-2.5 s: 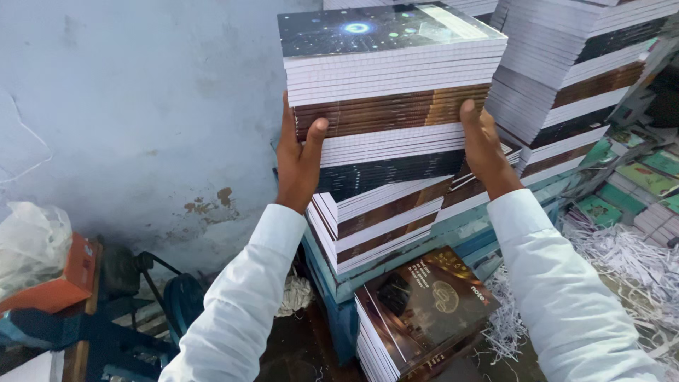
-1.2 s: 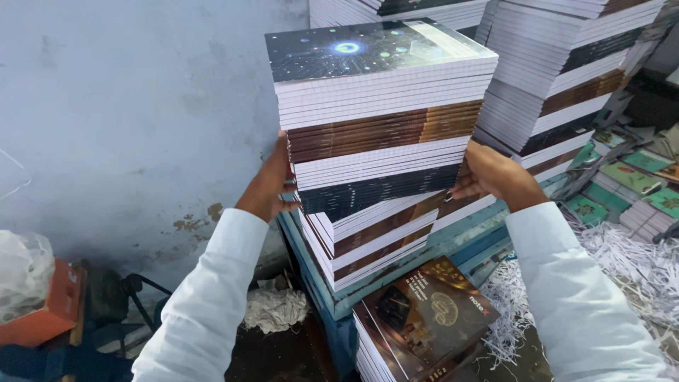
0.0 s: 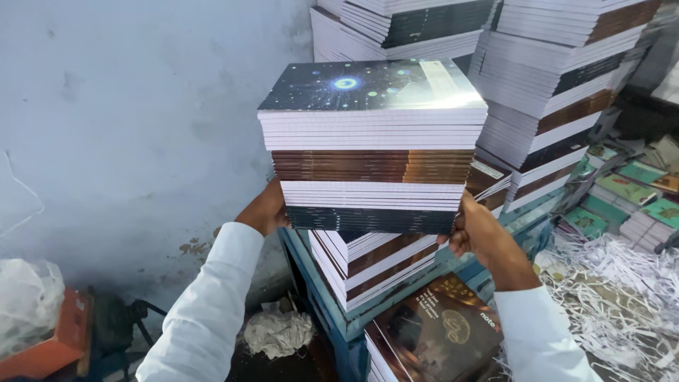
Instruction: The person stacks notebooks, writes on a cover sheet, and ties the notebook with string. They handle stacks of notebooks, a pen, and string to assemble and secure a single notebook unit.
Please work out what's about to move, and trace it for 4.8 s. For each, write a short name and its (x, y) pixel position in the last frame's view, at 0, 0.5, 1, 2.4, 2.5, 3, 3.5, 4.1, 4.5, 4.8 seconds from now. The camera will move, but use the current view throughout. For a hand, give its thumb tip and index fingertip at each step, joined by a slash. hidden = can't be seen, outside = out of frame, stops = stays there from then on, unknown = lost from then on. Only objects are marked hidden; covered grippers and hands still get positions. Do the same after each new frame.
tall stack of notebooks: (371, 146) (375, 146) (391, 149) (380, 161) (381, 162) (382, 170) (350, 205) outside outside outside
left hand: (296, 166)/(309, 179) (297, 165)/(308, 176) (294, 174)/(309, 175) (300, 184)/(306, 182) (297, 182)/(303, 176) (301, 212)/(300, 191) (249, 273)/(261, 271) outside outside outside
right hand: (463, 185)/(439, 220) (447, 167)/(429, 177) (451, 170)/(440, 177) (441, 179)/(431, 189) (442, 179)/(431, 185) (449, 184)/(437, 193) unknown

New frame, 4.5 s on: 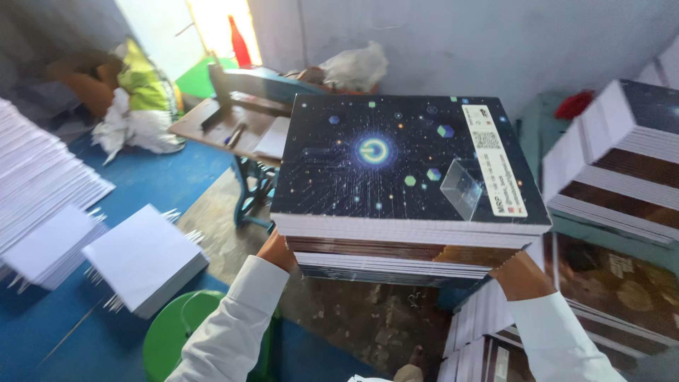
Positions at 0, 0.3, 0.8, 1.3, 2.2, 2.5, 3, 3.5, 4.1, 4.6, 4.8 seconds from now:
tall stack of notebooks: (405, 186) (356, 201) (304, 224) (270, 225) (174, 260) (171, 276) (195, 295) (201, 302) (209, 308) (204, 314) (200, 314)
left hand: (313, 233)/(318, 224) (264, 275)/(268, 268) (223, 299)/(223, 277) (188, 307)/(177, 285) (71, 283)/(102, 276) (79, 291)/(102, 283) (115, 300)/(130, 304) (124, 304)/(144, 306) (130, 305)/(154, 308) (131, 304)/(148, 296) (133, 303)/(142, 291)

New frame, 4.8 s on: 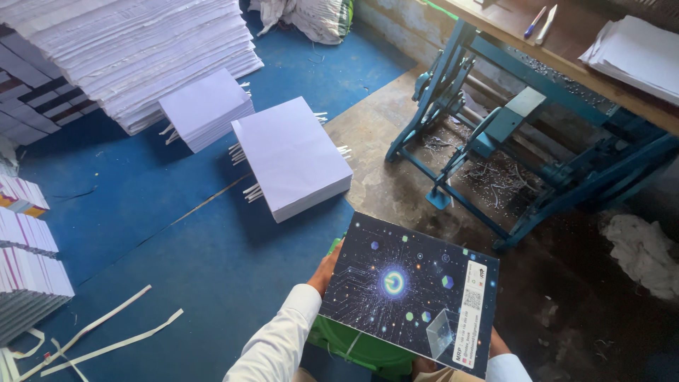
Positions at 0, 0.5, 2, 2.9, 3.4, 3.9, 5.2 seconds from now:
tall stack of notebooks: (412, 294) (405, 287) (396, 286) (354, 277) stops
left hand: (348, 250)/(350, 234) (345, 235)/(359, 252) (337, 222)/(343, 249) (363, 277)/(355, 257) (362, 284)/(347, 261) (424, 264)/(408, 238) outside

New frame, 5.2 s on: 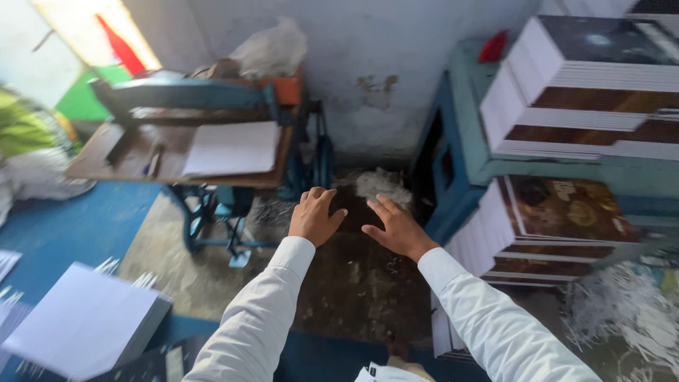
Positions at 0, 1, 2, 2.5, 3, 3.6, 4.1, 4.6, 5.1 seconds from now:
thin bundle of dark space-patterned notebooks: (601, 45) (601, 45) (601, 45) (654, 31) (652, 29) (656, 35) (651, 38) (639, 49) (644, 62)
left hand: (344, 211)/(333, 189) (532, 94)/(516, 86) (534, 38)/(550, 31) (550, 40)/(572, 33) (563, 32)/(574, 32) (563, 42)/(561, 44) (587, 23)/(575, 27) (578, 40)/(566, 45) (583, 62)/(569, 67)
right hand: (363, 228)/(371, 200) (575, 93)/(574, 90) (594, 41)/(605, 34) (601, 44)/(609, 38) (602, 45)/(613, 38) (604, 47)/(614, 41) (655, 40)/(649, 42) outside (676, 88)/(659, 96)

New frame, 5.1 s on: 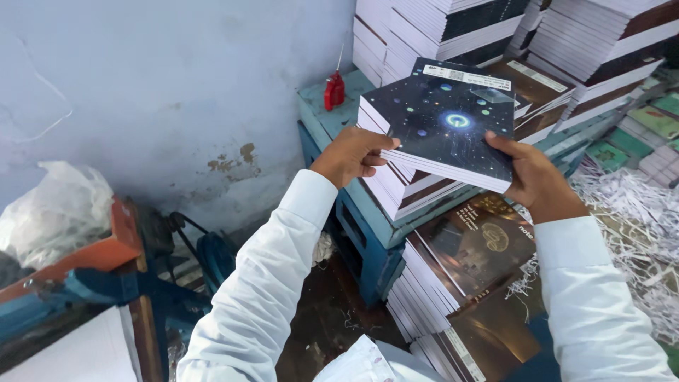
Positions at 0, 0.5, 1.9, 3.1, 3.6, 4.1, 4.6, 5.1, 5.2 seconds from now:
thin bundle of dark space-patterned notebooks: (453, 123) (441, 168) outside hidden hidden outside outside outside outside
left hand: (396, 142)/(385, 148) (386, 155)/(388, 161) outside outside unknown
right hand: (491, 135)/(480, 141) (478, 174)/(460, 174) outside outside outside outside outside outside outside

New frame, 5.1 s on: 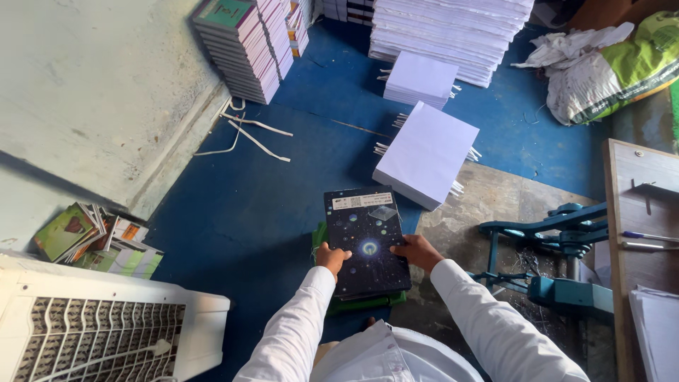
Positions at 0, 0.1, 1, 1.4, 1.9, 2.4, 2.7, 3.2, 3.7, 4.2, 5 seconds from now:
thin bundle of dark space-patterned notebooks: (367, 241) (367, 242) (369, 243) (370, 245) (369, 248) (370, 252) (371, 248) (370, 247) (369, 248) (370, 251) (379, 230)
left hand: (349, 253)/(337, 244) (349, 253)/(337, 244) (349, 256)/(328, 246) (349, 257)/(338, 253) (351, 252)/(345, 248) (351, 254)/(352, 252) (355, 254)/(344, 251) (352, 251)/(352, 251) (354, 255)/(356, 255) (353, 261)/(322, 249) (426, 247)/(428, 214)
right hand: (392, 248)/(393, 246) (393, 248)/(394, 246) (393, 251)/(401, 247) (397, 252)/(403, 248) (392, 244)/(389, 247) (399, 262)/(389, 248) (389, 253)/(393, 247) (392, 256)/(391, 248) (393, 249)/(391, 258) (393, 253)/(391, 262) (500, 240)/(496, 238)

